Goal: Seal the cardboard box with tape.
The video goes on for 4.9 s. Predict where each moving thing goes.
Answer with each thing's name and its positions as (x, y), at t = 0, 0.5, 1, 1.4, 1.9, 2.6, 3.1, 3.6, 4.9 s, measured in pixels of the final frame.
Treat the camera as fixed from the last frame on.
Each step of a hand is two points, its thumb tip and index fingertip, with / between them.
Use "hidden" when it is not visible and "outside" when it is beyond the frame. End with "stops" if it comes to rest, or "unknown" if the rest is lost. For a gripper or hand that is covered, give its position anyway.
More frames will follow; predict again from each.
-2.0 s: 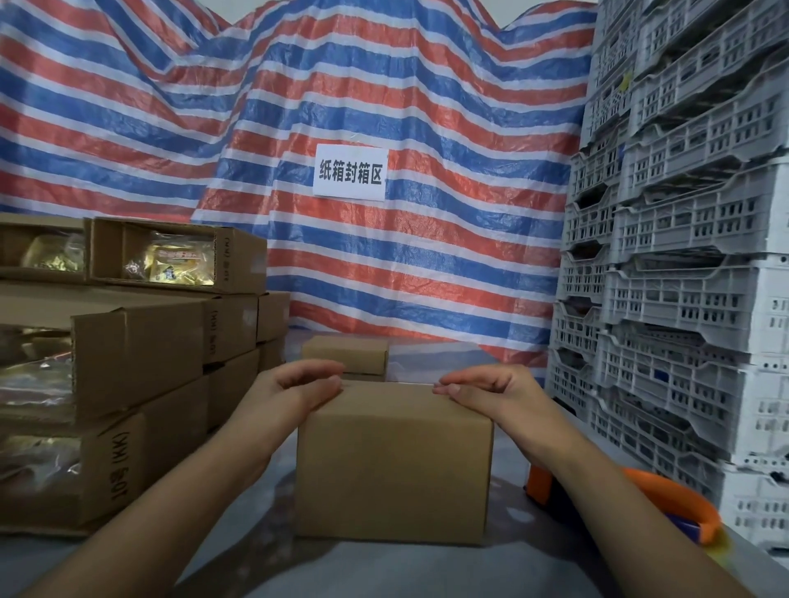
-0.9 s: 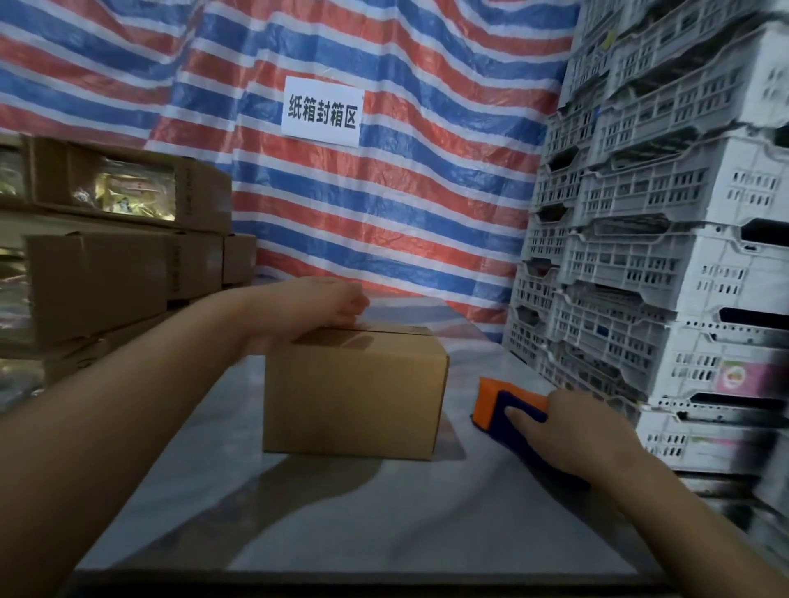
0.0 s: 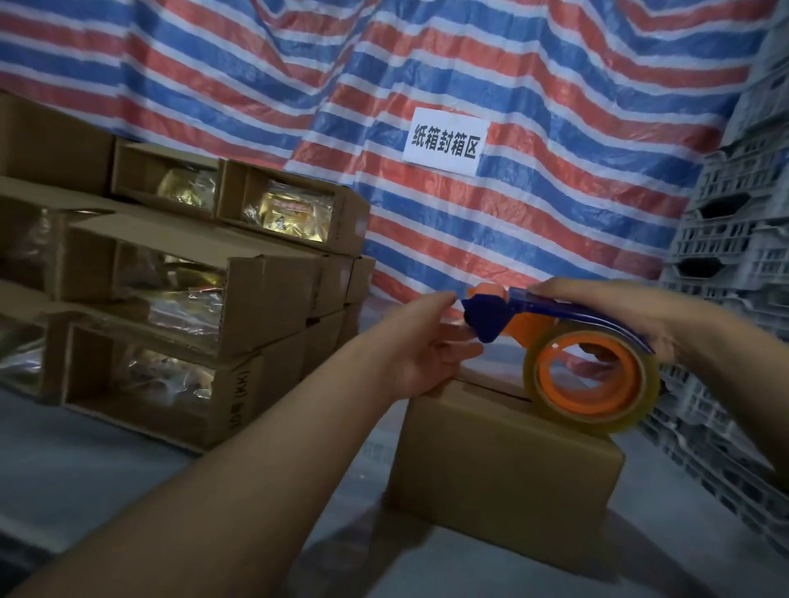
orange and blue tape dispenser: (567, 354) (569, 355) (599, 353) (615, 363) (576, 372) (577, 374) (585, 375) (784, 449) outside
left hand: (464, 299)/(473, 315) (469, 330)/(468, 321) (460, 337)/(460, 326) (434, 340)/(433, 326) (384, 348)/(373, 337) (386, 398)/(380, 402) (440, 362)/(430, 385) (438, 361)/(426, 392) (627, 460)/(609, 407)
right hand: (522, 286)/(525, 320) (526, 288)/(537, 324) (548, 295)/(560, 330) (542, 306)/(562, 340) (503, 309)/(523, 339) (503, 308)/(520, 337) (504, 314)/(512, 336) (649, 382)/(648, 399) (637, 423)/(689, 412)

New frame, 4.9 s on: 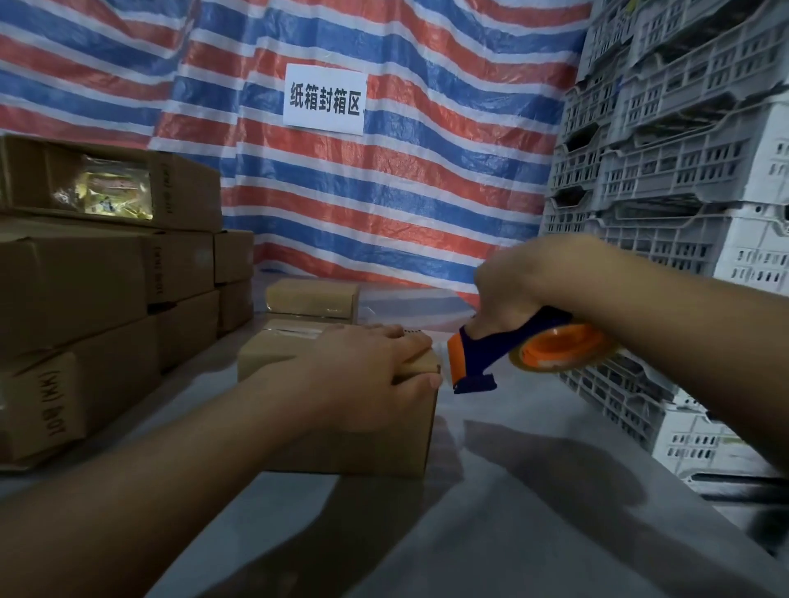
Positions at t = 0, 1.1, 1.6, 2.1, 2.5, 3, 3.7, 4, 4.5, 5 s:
small brown cardboard box: (343, 401) (345, 400) (345, 403) (346, 400) (336, 401) (365, 375) (383, 355) (396, 338) (388, 322) (386, 317)
orange and blue tape dispenser: (530, 345) (581, 454) (581, 454) (581, 454) (581, 454) (581, 454) (581, 454) hidden hidden hidden
left hand: (440, 369)/(438, 327) (439, 372)/(433, 331) (438, 366)/(416, 304) (343, 275)/(343, 268) (264, 383)/(265, 331) (313, 314)/(312, 337) (369, 359)/(366, 309) (381, 341)/(375, 302) (382, 321)/(374, 290) (380, 315)/(371, 289)
right hand: (465, 337)/(505, 318) (504, 335)/(544, 360) (405, 272)/(387, 282) (436, 330)/(392, 373) (383, 380)/(406, 343) (426, 322)/(425, 351) (401, 363)/(416, 332) (421, 343)/(432, 317) (409, 329)/(421, 305) (410, 324)/(418, 299)

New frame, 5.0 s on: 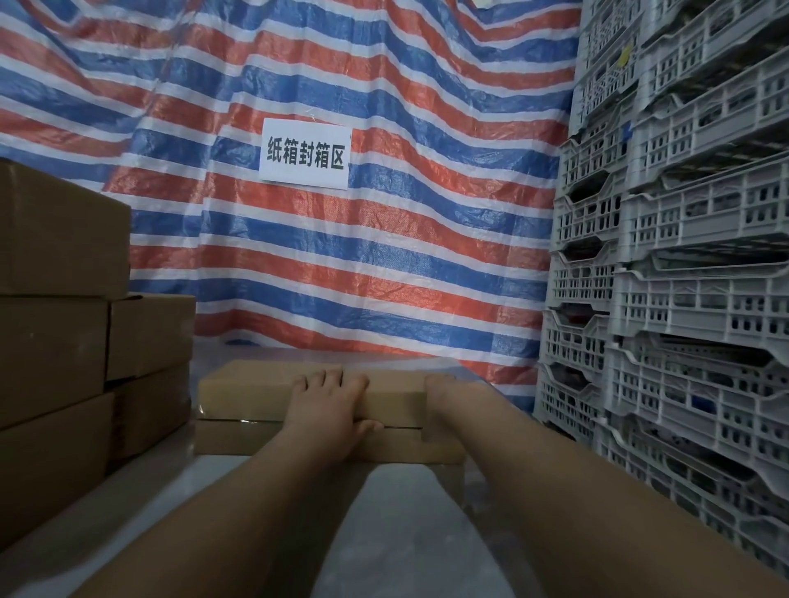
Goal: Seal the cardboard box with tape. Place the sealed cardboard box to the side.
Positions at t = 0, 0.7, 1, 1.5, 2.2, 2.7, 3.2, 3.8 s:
small brown cardboard box: (388, 417) (375, 414) stops
left hand: (380, 416)/(365, 375) (366, 411)/(353, 371) (357, 411)/(344, 372) (335, 374)/(325, 347) unknown
right hand: (426, 427)/(432, 386) (410, 423)/(419, 378) (396, 428)/(411, 374) (405, 393)/(403, 357) (130, 480)/(152, 512) unknown

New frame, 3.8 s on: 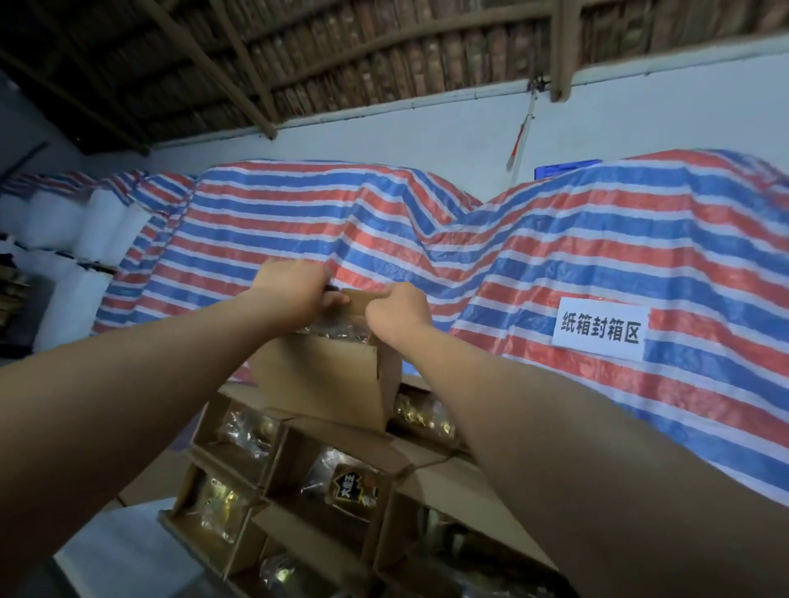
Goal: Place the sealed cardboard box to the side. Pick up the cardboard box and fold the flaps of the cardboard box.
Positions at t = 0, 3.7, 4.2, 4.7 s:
small brown cardboard box: (330, 364) outside outside outside
left hand: (342, 293)/(332, 293) outside unknown
right hand: (376, 305)/(372, 306) outside outside outside

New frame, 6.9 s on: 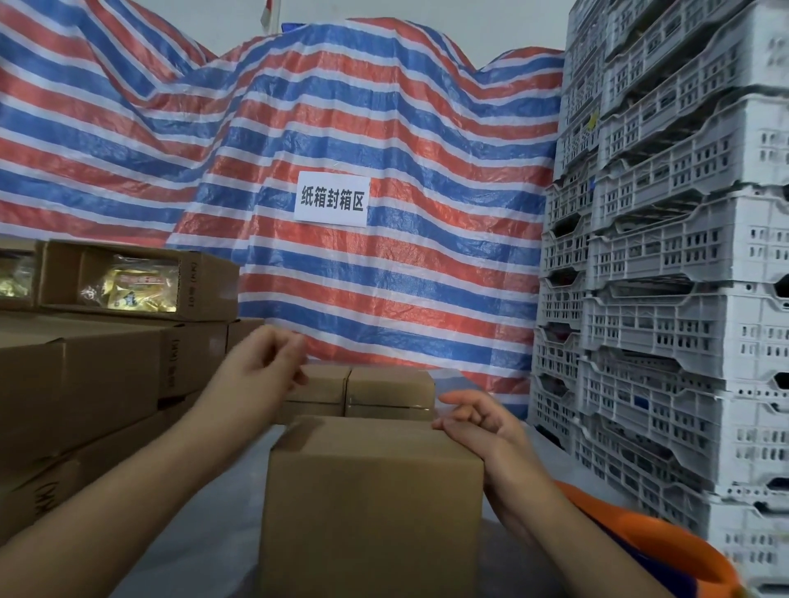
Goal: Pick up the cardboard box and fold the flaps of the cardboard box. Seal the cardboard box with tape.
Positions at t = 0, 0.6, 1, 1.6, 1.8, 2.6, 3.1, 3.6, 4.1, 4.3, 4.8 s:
orange and blue tape dispenser: (653, 545) (653, 545) (633, 574) (592, 518) (551, 395) (425, 373) (427, 374) (436, 379) (411, 388) (409, 390) (403, 393)
small brown cardboard box: (372, 508) (366, 512) (366, 511) (372, 514) (374, 513) (378, 522) (379, 522) (391, 516) stops
left hand: (302, 335)/(311, 361) (423, 428)/(427, 413) (423, 427)/(424, 415) (415, 409)/(410, 416) (400, 390)/(396, 402) (329, 325)/(367, 364) (345, 363)/(354, 366) (308, 366)/(314, 360) (264, 410)/(258, 434) (262, 422)/(261, 435) (268, 443)/(268, 453)
right hand: (441, 422)/(435, 400) (457, 404)/(442, 395) (553, 473)/(598, 488) (569, 464)/(617, 512) (554, 330)/(548, 377) (400, 302)/(404, 346) (397, 308)/(404, 349) (392, 316)/(413, 357) (346, 338)/(378, 372) stops

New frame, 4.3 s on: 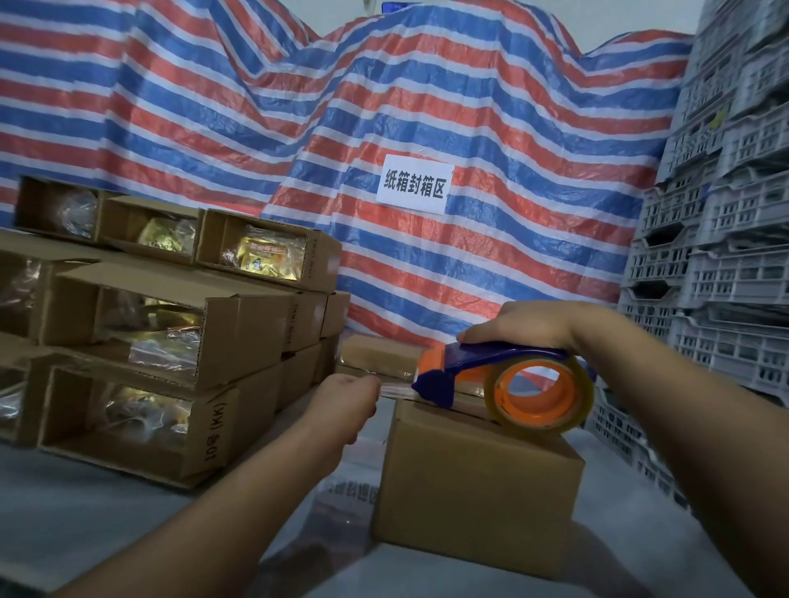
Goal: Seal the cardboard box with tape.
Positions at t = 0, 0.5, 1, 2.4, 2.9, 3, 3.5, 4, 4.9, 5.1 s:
orange and blue tape dispenser: (514, 382) (507, 385) (501, 386) (514, 380) (616, 427) (620, 432) (650, 423) (676, 478) (697, 515) (706, 564)
left hand: (372, 387)/(373, 397) (374, 405)/(376, 413) (393, 410)/(394, 434) (416, 393)/(413, 409) (408, 395)/(410, 418) (398, 368)/(398, 403) (517, 454)/(504, 407) (599, 474)/(562, 427) (593, 480)/(574, 420) (591, 477)/(576, 424)
right hand: (452, 325)/(476, 357) (454, 329)/(475, 359) (448, 330)/(474, 363) (462, 329)/(491, 361) (548, 363)/(574, 393) (551, 364)/(582, 406) (578, 358)/(608, 398) (620, 399)/(619, 434) (625, 462)/(685, 484) (645, 510)/(715, 560)

